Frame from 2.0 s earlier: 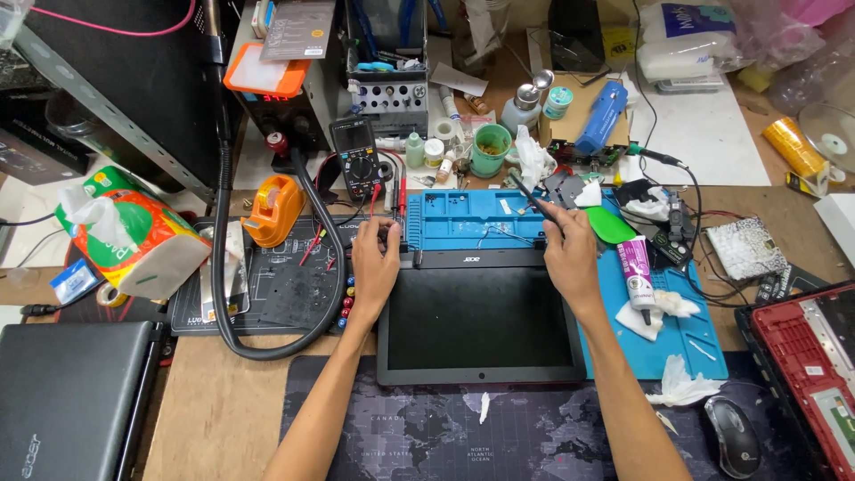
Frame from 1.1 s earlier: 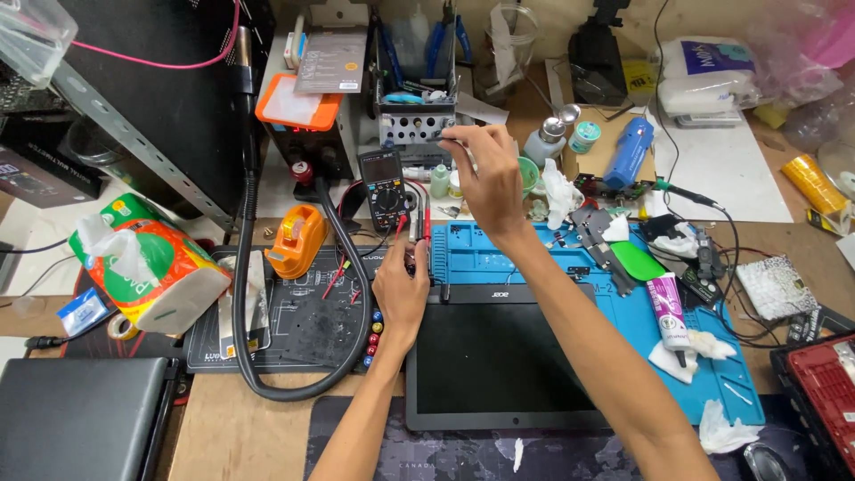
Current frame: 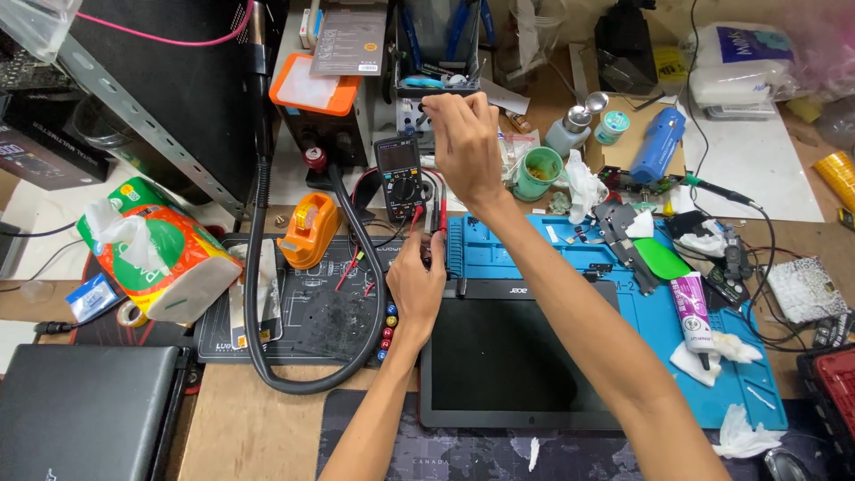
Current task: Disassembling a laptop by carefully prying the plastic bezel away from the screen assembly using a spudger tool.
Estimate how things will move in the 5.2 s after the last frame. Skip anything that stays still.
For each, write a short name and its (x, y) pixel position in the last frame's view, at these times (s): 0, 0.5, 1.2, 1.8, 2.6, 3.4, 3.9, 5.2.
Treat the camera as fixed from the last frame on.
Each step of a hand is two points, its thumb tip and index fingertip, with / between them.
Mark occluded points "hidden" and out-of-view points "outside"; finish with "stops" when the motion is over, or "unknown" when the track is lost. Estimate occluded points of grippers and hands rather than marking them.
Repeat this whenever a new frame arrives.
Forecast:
left hand: (439, 231)/(436, 245) (438, 235)/(437, 241) (436, 235)/(435, 243) (439, 232)/(436, 246) (451, 242)/(442, 244) (435, 315)/(440, 283) (436, 317)/(435, 292) (433, 316)/(431, 289)
right hand: (431, 109)/(419, 107) (437, 96)/(436, 105) (426, 121)/(417, 119) (471, 203)/(476, 176) (585, 311)/(585, 296) (614, 324)/(623, 303) (611, 322)/(620, 299) (618, 320)/(628, 289)

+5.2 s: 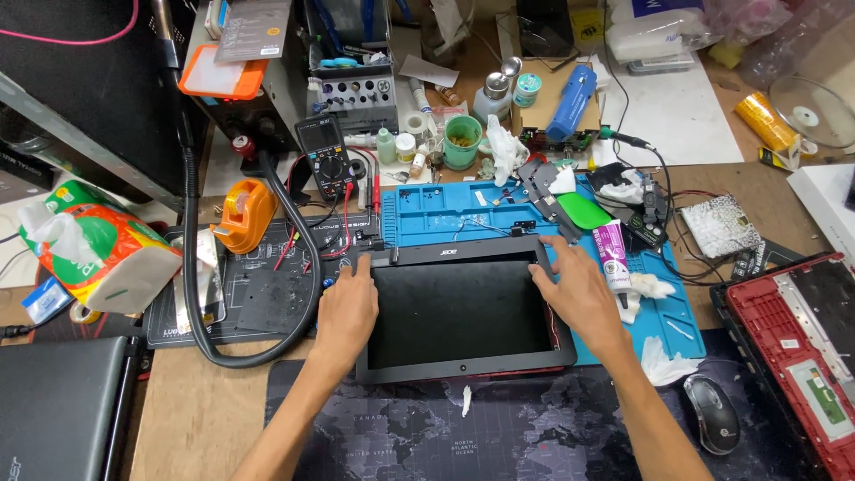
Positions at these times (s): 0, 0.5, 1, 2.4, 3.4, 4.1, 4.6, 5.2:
black plastic Acer screen bezel: (460, 309) (460, 309) (460, 308) (456, 319) (443, 259) (433, 246) (427, 249) (476, 264)
left hand: (366, 284)/(365, 260) (366, 291)/(366, 259) (368, 285)/(363, 256) (356, 273)/(356, 261) (304, 224)/(302, 212) (326, 243)/(308, 190) (353, 248)/(314, 207) (392, 262)/(364, 220)
right hand: (534, 269)/(544, 240) (536, 270)/(544, 241) (536, 271)/(543, 241) (538, 261)/(541, 250) (583, 250)/(585, 232) (533, 329)/(518, 339) (505, 374)/(503, 341) (562, 268)/(572, 237)

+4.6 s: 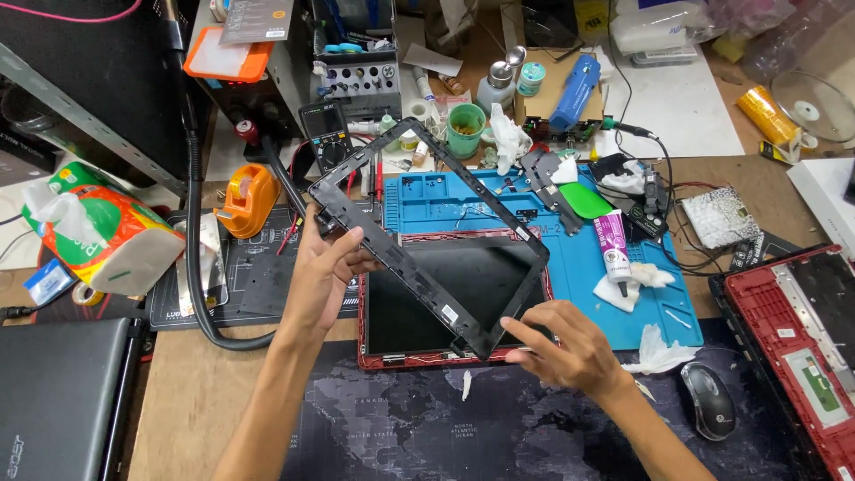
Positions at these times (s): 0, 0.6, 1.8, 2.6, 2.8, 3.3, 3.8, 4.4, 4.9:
black plastic Acer screen bezel: (430, 235) (477, 252) (416, 353) (504, 274) (563, 270) (799, 307) (843, 362) (842, 373) (841, 373)
left hand: (358, 231)/(318, 191) (395, 247)/(368, 206) (410, 242)/(431, 211) (433, 224)/(448, 237) (471, 204)/(498, 213) (674, 243)/(685, 201) (739, 258)/(773, 241) (754, 263)/(778, 259) (754, 267)/(764, 256)
right hand: (507, 358)/(506, 325) (565, 255)/(575, 223) (535, 397)/(512, 361) (534, 367)/(521, 341) (579, 365)/(575, 335) (713, 368)/(732, 342) (777, 367)/(796, 348) (805, 383)/(819, 370) (781, 381)/(801, 367)

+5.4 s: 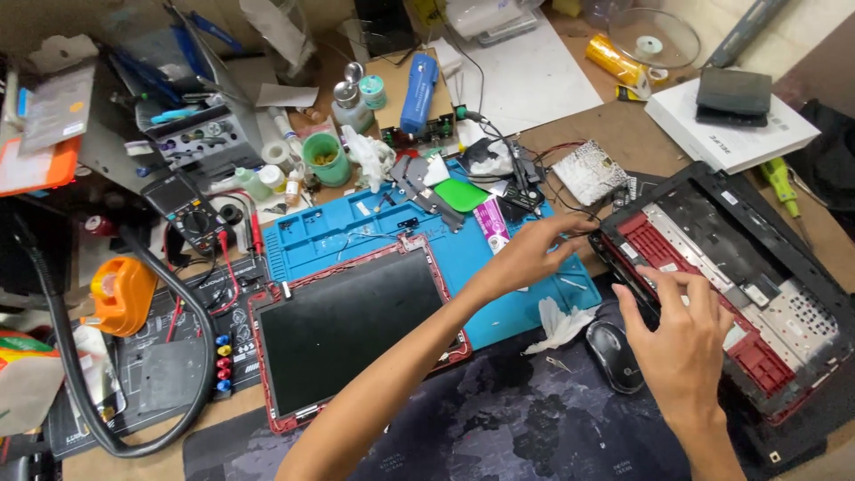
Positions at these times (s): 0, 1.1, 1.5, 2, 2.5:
left hand: (582, 242)/(598, 227) (329, 263)/(338, 242) (281, 280)/(290, 261) (252, 280)/(267, 263) (233, 282)/(247, 266)
right hand: (618, 294)/(641, 271) (413, 270)/(412, 246) (400, 262)/(405, 239) (411, 245)/(409, 233) (409, 232)/(404, 223)

